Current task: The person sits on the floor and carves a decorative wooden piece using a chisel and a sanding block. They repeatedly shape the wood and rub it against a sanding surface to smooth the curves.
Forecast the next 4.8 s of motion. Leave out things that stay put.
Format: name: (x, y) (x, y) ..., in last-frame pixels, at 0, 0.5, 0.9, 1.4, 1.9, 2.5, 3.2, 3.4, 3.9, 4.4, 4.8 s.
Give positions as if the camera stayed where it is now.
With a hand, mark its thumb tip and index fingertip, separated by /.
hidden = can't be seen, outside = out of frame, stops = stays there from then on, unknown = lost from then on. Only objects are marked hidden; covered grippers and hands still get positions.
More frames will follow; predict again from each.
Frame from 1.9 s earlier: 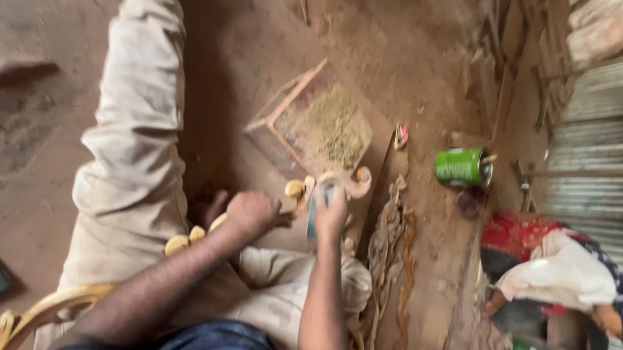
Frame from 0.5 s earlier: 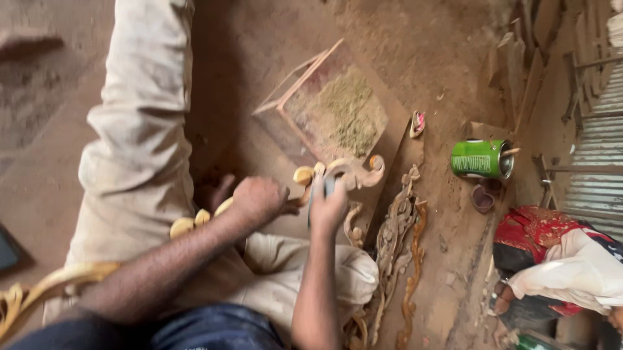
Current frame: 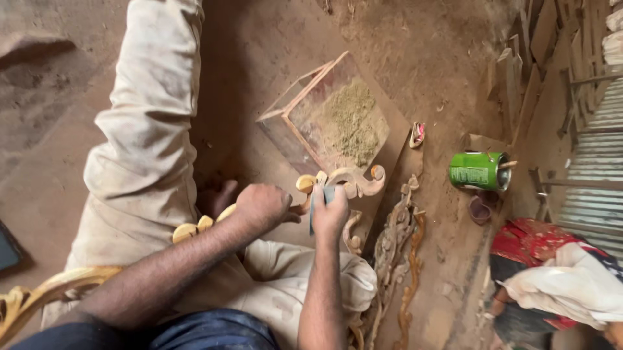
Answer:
long carved wooden scroll piece: (229, 212) (230, 207) (231, 213) (227, 218) (259, 195) (255, 196) (255, 195) (253, 195) (252, 196) (253, 193) (252, 198)
small folded blue-grey sandpaper: (319, 204) (316, 214) (318, 211) (307, 220) (334, 192) (308, 186) (265, 205) (263, 204) (287, 196) (261, 204) (284, 189)
left hand: (299, 220)/(275, 205) (300, 219)/(277, 205) (263, 222)/(265, 211) (261, 224)/(258, 212) (257, 212)/(245, 213) (257, 216)/(243, 209) (257, 215)/(242, 210) (257, 217)/(243, 212) (256, 217)/(242, 208) (254, 217)/(241, 212) (252, 226)/(245, 201)
right hand: (315, 180)/(326, 185) (313, 189)/(320, 194) (310, 195)/(317, 203) (309, 198)/(318, 200) (332, 206)/(338, 189) (302, 217)/(303, 186) (284, 223)/(281, 193) (283, 224)/(280, 191) (302, 216)/(296, 187) (284, 223)/(277, 193) (282, 220)/(272, 192)

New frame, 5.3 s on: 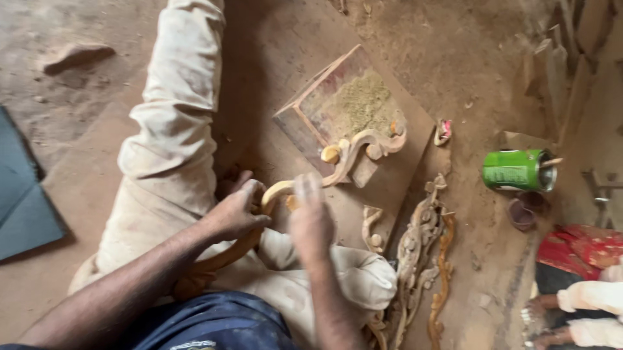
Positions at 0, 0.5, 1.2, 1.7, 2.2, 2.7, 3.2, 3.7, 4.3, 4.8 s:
long carved wooden scroll piece: (270, 195) (270, 194) (272, 193) (273, 190) (276, 186) (272, 186) (276, 189) (278, 182) (277, 187) (253, 232)
small folded blue-grey sandpaper: (304, 188) (337, 184) (319, 162) (325, 166) (343, 152) (326, 159) (319, 159) (343, 151) (324, 161) (308, 202)
left hand: (271, 221)/(266, 195) (268, 221)/(265, 190) (271, 215)/(268, 186) (271, 213)/(267, 189) (273, 209)/(269, 188) (272, 206)/(272, 184) (273, 208)/(267, 189) (273, 206)/(268, 184) (275, 205)/(269, 183) (304, 196)/(293, 188)
right hand: (295, 215)/(289, 182) (328, 194)/(334, 174) (322, 163)/(327, 145) (333, 167)/(337, 152) (331, 171)/(334, 152) (323, 171)/(323, 151) (327, 159)/(329, 146) (330, 170)/(334, 150) (331, 165)/(330, 153) (311, 205)/(311, 188)

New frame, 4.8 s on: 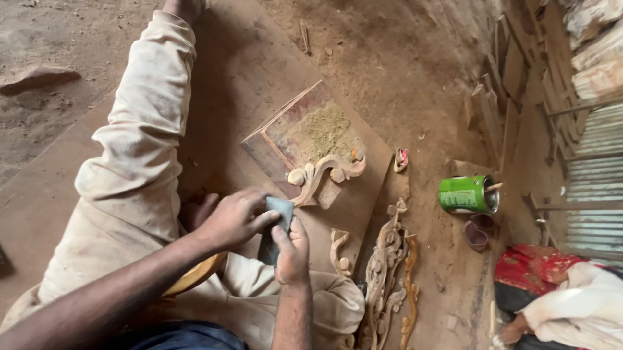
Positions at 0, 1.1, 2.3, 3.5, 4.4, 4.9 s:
long carved wooden scroll piece: (219, 255) (265, 203) stops
small folded blue-grey sandpaper: (275, 224) (310, 200) (306, 206) (308, 201) (293, 209) (318, 199)
left hand: (272, 217)/(261, 210) (264, 218)/(254, 209) (262, 219)/(252, 209) (258, 217)/(252, 209) (256, 213)/(251, 205) (261, 217)/(252, 208)
right hand: (278, 227)/(279, 210) (309, 182)/(311, 170) (306, 179)/(307, 174) (304, 181)/(303, 174) (305, 185)/(305, 180) (303, 174)/(307, 169)

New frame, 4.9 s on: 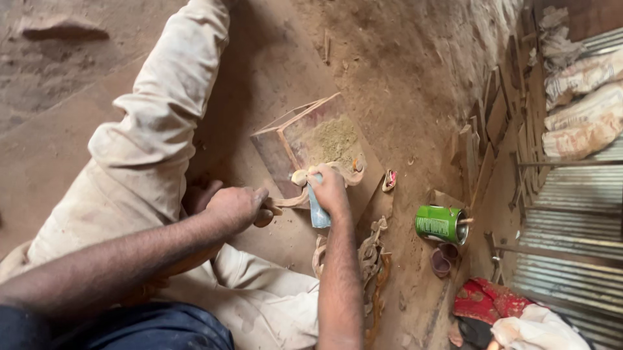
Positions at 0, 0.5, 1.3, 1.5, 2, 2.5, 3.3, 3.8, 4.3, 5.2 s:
long carved wooden scroll piece: (270, 203) (262, 201) (257, 210) (253, 212) (259, 206) (264, 208) (262, 209) (261, 203) (258, 199) (254, 201)
small folded blue-grey sandpaper: (318, 204) (300, 231) (288, 227) (278, 235) (293, 229) (295, 207) (293, 205) (288, 222) (292, 208) (283, 239)
left hand: (264, 216)/(254, 206) (268, 212)/(252, 201) (265, 211)/(245, 206) (262, 211)/(244, 206) (270, 210)/(249, 205) (269, 234)/(252, 211) (269, 232)/(253, 215) (268, 228)/(251, 209) (265, 228)/(249, 208) (263, 225)/(243, 203)
right hand: (307, 178)/(311, 173) (316, 220)/(321, 215) (308, 203)/(303, 202) (302, 201)/(300, 200) (295, 203)/(301, 205) (282, 212)/(294, 202) (285, 212)/(297, 201) (297, 206)/(293, 209) (306, 201)/(303, 199) (296, 223)/(291, 224)

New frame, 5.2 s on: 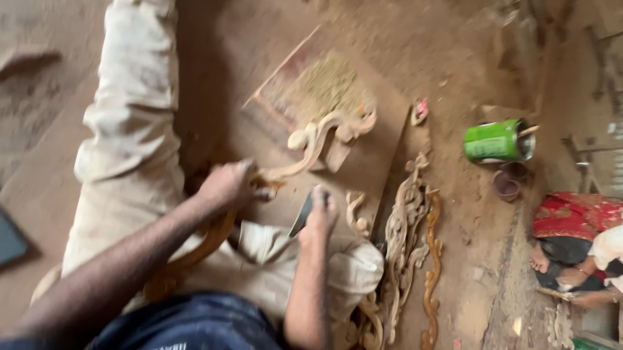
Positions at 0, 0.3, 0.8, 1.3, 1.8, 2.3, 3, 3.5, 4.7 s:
long carved wooden scroll piece: (255, 178) (246, 186) (230, 202) (236, 187) (240, 182) (240, 184) (236, 188) (241, 184) (239, 181)
small folded blue-grey sandpaper: (305, 211) (269, 220) (275, 174) (277, 168) (280, 164) (256, 161) (275, 156) (275, 165) (257, 152)
left hand: (270, 201)/(249, 183) (261, 223)/(262, 209) (276, 186)/(269, 170) (283, 185)/(274, 170) (284, 182)/(273, 165) (253, 174)/(246, 163) (274, 169)/(266, 156) (274, 177)/(272, 165) (262, 168)/(243, 156)
right hand: (315, 193)/(311, 195) (267, 218)/(265, 212) (299, 121)/(315, 103) (304, 121)/(323, 102) (307, 118)/(326, 100) (309, 118)/(327, 98) (309, 118)/(329, 102) (312, 115)/(331, 99) (313, 113)/(332, 99)

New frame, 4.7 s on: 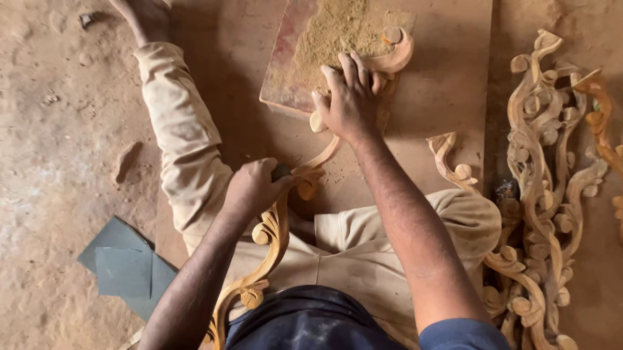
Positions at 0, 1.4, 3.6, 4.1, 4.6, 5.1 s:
long carved wooden scroll piece: (280, 206) (278, 199) (281, 202) (282, 222) (283, 221) (279, 214)
small folded blue-grey sandpaper: (280, 172) (267, 255) (251, 269) hidden hidden hidden
left hand: (292, 184)/(272, 182) (276, 259)/(266, 257) (264, 267)/(248, 270) (317, 175)/(298, 165) (311, 194)/(299, 184) (314, 180)/(298, 171)

